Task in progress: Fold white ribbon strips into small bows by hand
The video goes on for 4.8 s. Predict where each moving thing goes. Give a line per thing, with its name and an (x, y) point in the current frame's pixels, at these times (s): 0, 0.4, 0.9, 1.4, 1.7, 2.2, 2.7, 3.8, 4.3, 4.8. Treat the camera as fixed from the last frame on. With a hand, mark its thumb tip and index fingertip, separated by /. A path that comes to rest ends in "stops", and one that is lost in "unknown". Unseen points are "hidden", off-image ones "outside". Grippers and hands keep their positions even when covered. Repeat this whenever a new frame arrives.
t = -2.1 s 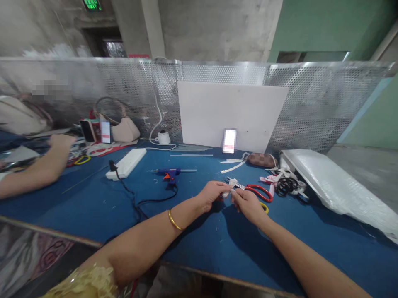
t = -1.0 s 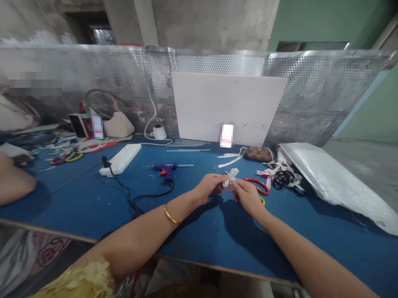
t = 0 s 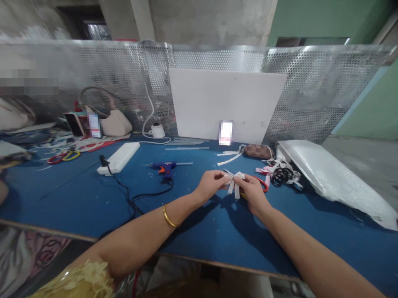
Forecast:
white ribbon bow: (234, 182) (231, 185) (229, 187) (227, 188) (227, 187) (227, 188) (225, 189) (229, 183) (233, 182) (230, 185)
left hand: (233, 177)/(230, 181) (230, 177)/(229, 183) (230, 179)/(229, 185) (228, 178)/(227, 185) (228, 177)/(227, 184) (228, 178)/(228, 184) (230, 182)/(226, 188) (231, 181)/(228, 179) (224, 174)/(225, 178) (231, 181)/(227, 186)
right hand: (233, 178)/(233, 181) (235, 175)/(235, 182) (230, 181)/(231, 182) (228, 183)/(231, 187) (227, 181)/(231, 184) (228, 181)/(229, 185) (227, 188)/(230, 194) (233, 178)/(234, 184) (235, 177)/(236, 181) (231, 179)/(234, 185)

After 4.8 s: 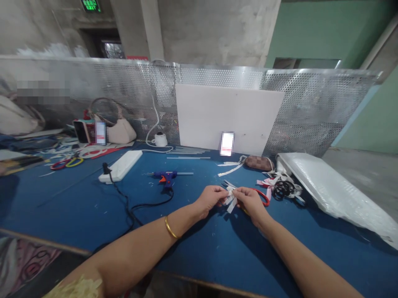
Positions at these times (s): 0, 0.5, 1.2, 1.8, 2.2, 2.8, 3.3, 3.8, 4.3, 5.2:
right hand: (232, 191)/(235, 198) (231, 192)/(233, 198) (231, 194)/(232, 199) (230, 194)/(231, 199) (230, 194)/(231, 198) (233, 191)/(233, 195) (234, 187)/(234, 192) (233, 189)/(233, 194) (232, 191)/(234, 195) (226, 198)/(226, 205)

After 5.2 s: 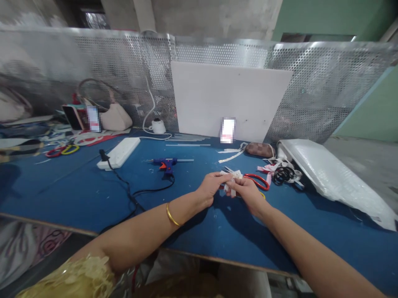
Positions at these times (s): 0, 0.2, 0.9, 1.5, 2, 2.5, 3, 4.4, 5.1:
left hand: (235, 176)/(233, 181) (232, 177)/(227, 181) (232, 175)/(229, 181) (232, 177)/(229, 180) (232, 176)/(229, 179) (231, 176)/(229, 179) (231, 177)/(228, 179) (231, 176)/(229, 179) (230, 170)/(227, 174)

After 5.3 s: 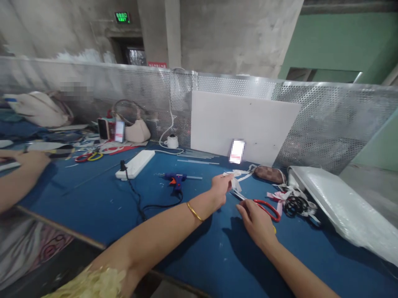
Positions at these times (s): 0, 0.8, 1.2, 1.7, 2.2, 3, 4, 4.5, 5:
white ribbon bow: (234, 181) (239, 207) (240, 186) (240, 202) (241, 203) (236, 202) (239, 203) (241, 202) (240, 200)
left hand: (238, 177)/(236, 181) (243, 204)/(241, 206) (241, 179)/(240, 182) (244, 197)/(241, 200) (241, 205)/(238, 206) (238, 196)/(238, 199) (243, 200)/(239, 203) (243, 198)/(239, 203) (238, 196)/(237, 200)

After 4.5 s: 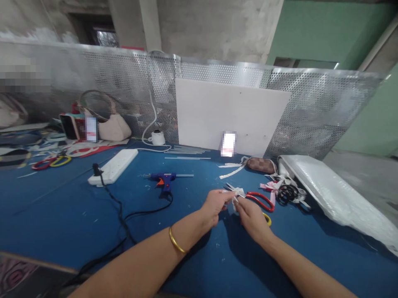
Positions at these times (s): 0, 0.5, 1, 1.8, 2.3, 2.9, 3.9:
left hand: (238, 191)/(234, 197) (233, 189)/(231, 193) (240, 191)/(237, 196) (238, 196)/(235, 197) (237, 191)/(235, 195) (234, 187)/(235, 193) (239, 193)/(238, 206)
right hand: (236, 202)/(237, 212) (236, 201)/(239, 212) (237, 202)/(238, 211) (234, 207)/(233, 212) (237, 195)/(238, 204) (258, 180)/(250, 186) (241, 198)/(240, 200)

